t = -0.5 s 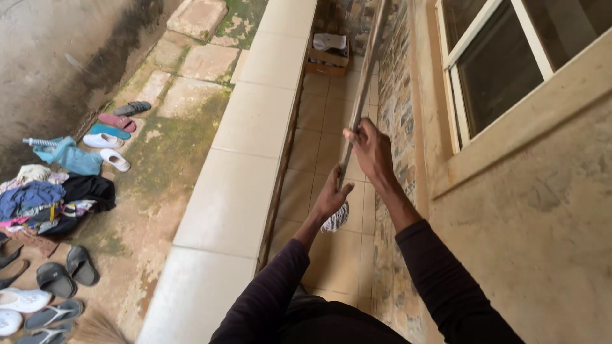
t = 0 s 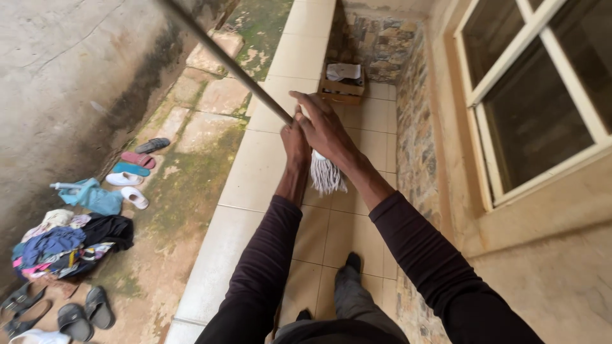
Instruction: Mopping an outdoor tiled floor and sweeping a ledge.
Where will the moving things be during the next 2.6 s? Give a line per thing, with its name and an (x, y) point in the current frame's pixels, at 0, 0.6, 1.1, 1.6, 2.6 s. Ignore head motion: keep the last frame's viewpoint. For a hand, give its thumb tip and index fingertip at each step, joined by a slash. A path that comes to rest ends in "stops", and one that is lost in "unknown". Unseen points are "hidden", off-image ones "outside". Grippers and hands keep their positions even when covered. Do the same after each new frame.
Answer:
string mop with long handle: (285, 117) (244, 87) (254, 149) (246, 97) outside
left hand: (297, 109)/(306, 120) (224, 63)/(234, 77) (233, 148)/(246, 159) (226, 79)/(237, 89) (319, 18)/(318, 27)
right hand: (300, 117)/(294, 93) (275, 86)/(266, 81) (272, 136)/(265, 134) (255, 106)/(252, 100) outside

